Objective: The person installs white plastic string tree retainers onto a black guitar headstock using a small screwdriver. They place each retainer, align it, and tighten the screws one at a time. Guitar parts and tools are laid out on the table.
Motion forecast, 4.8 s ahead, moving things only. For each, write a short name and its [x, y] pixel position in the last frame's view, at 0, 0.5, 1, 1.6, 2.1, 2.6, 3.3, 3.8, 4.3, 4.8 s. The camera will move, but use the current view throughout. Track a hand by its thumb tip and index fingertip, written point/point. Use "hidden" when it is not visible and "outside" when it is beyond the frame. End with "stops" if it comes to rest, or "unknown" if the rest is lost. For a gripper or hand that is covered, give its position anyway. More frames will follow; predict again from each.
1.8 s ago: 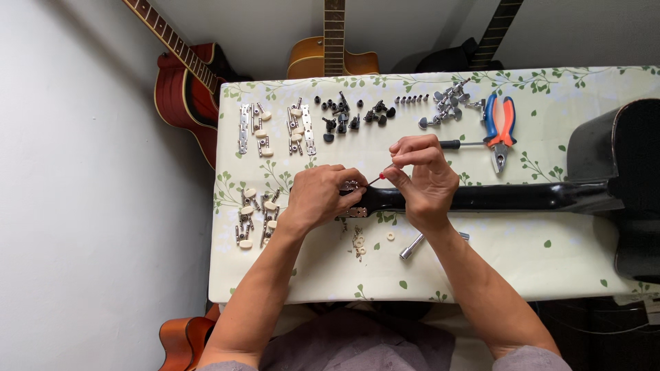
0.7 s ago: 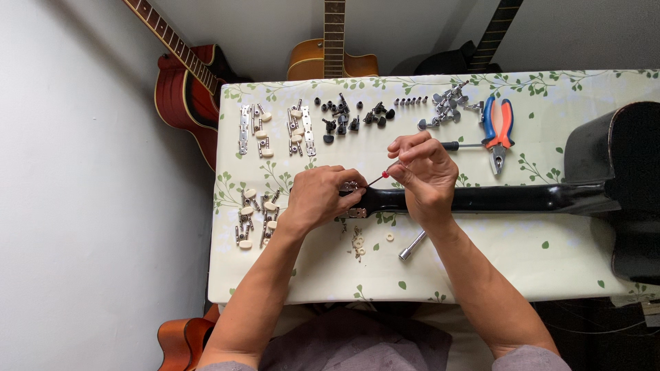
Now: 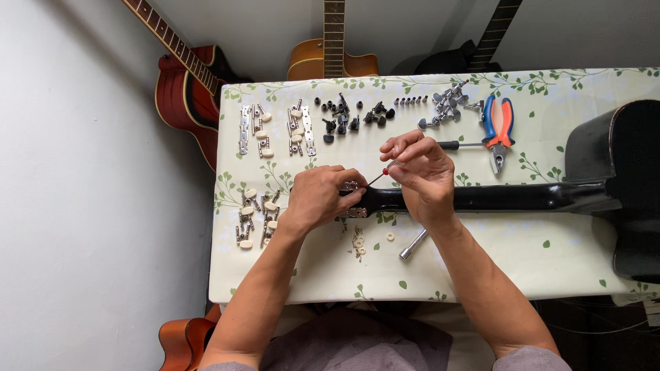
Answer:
small screwdriver with clear and red handle: [386, 171] [382, 175] [384, 173] [386, 171] [382, 175] [382, 175] [395, 171] [388, 187] [377, 188] [395, 177]
perforated metal tuner plate: [349, 187] [349, 187] [349, 187] [349, 187] [349, 187] [349, 187] hidden hidden [340, 184] [353, 158]
left hand: [363, 192]/[362, 188] [363, 191]/[362, 188] [363, 192]/[362, 188] [364, 191]/[362, 188] [364, 192]/[362, 187] [364, 192]/[361, 188] [366, 193]/[360, 191] [361, 186]/[355, 185] [354, 177]/[350, 175] [297, 174]/[294, 171]
right hand: [391, 168]/[401, 162] [394, 168]/[388, 165] [393, 161]/[393, 157] [406, 157]/[399, 154] [384, 166]/[388, 159] [383, 168]/[390, 158] [381, 170]/[381, 165] [369, 191]/[367, 182] [358, 190]/[358, 185] [373, 167]/[375, 166]

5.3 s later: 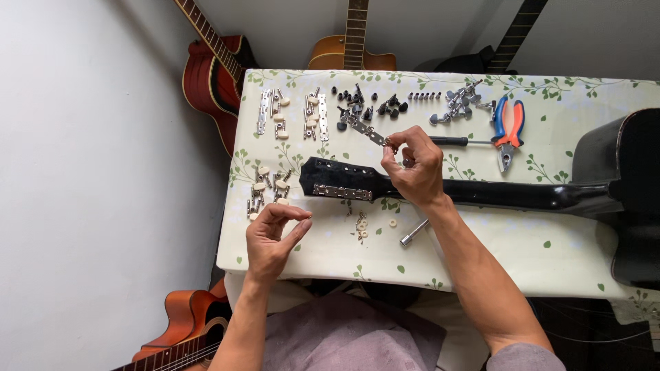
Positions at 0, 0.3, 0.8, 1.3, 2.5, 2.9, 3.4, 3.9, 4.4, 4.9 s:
small screwdriver with clear and red handle: [406, 163] [403, 163] [384, 183] [386, 186] [388, 170] [387, 169] [403, 153] [422, 134] [396, 139] [343, 155]
perforated metal tuner plate: [364, 129] [364, 132] [333, 165] [338, 193] [243, 186] [247, 189] [242, 177] stops
left hand: [312, 222]/[301, 217] [335, 233]/[333, 232] [308, 209]/[308, 198] [323, 209]/[321, 197] [241, 207]/[237, 208] [241, 207]/[237, 207] [305, 176]/[296, 163] [326, 170]/[321, 136] [320, 166]/[335, 134] [314, 173]/[336, 140]
right hand: [388, 148]/[387, 143] [386, 149]/[384, 145] [361, 170]/[356, 164] [357, 176]/[349, 181] [370, 157]/[363, 146] [368, 157]/[363, 149] [400, 138]/[392, 128] [419, 137]/[412, 119] [390, 141]/[387, 129] [360, 148]/[358, 136]

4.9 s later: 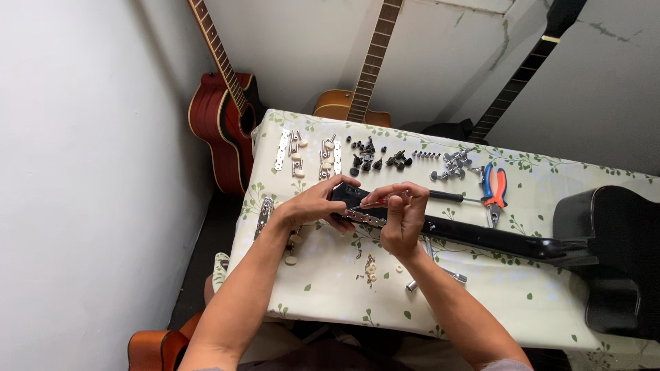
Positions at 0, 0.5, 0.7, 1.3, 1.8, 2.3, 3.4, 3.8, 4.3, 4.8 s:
left hand: [343, 217]/[362, 187] [343, 211]/[361, 184] [343, 211]/[361, 184] [343, 214]/[357, 186] [343, 215]/[356, 186] [344, 214]/[357, 185] [343, 214]/[351, 190] [345, 211]/[348, 208] stops
right hand: [398, 199]/[394, 188] [393, 204]/[390, 190] [393, 204]/[389, 192] [382, 204]/[396, 191] [381, 203]/[392, 191] [387, 204]/[383, 197] [387, 199]/[392, 185] [381, 203]/[393, 189] [379, 204]/[391, 192] [378, 205]/[385, 192]

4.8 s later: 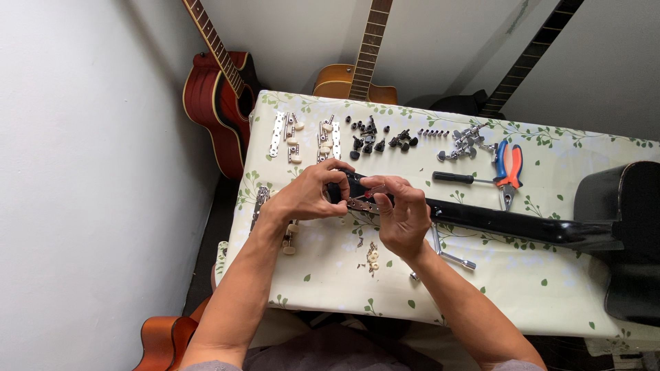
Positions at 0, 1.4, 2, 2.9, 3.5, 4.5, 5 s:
right hand: [375, 196]/[381, 181] [378, 198]/[387, 186] [385, 193]/[389, 182] [383, 184]/[393, 181] [397, 179]/[399, 171] [386, 184]/[385, 175] [384, 188]/[386, 179]

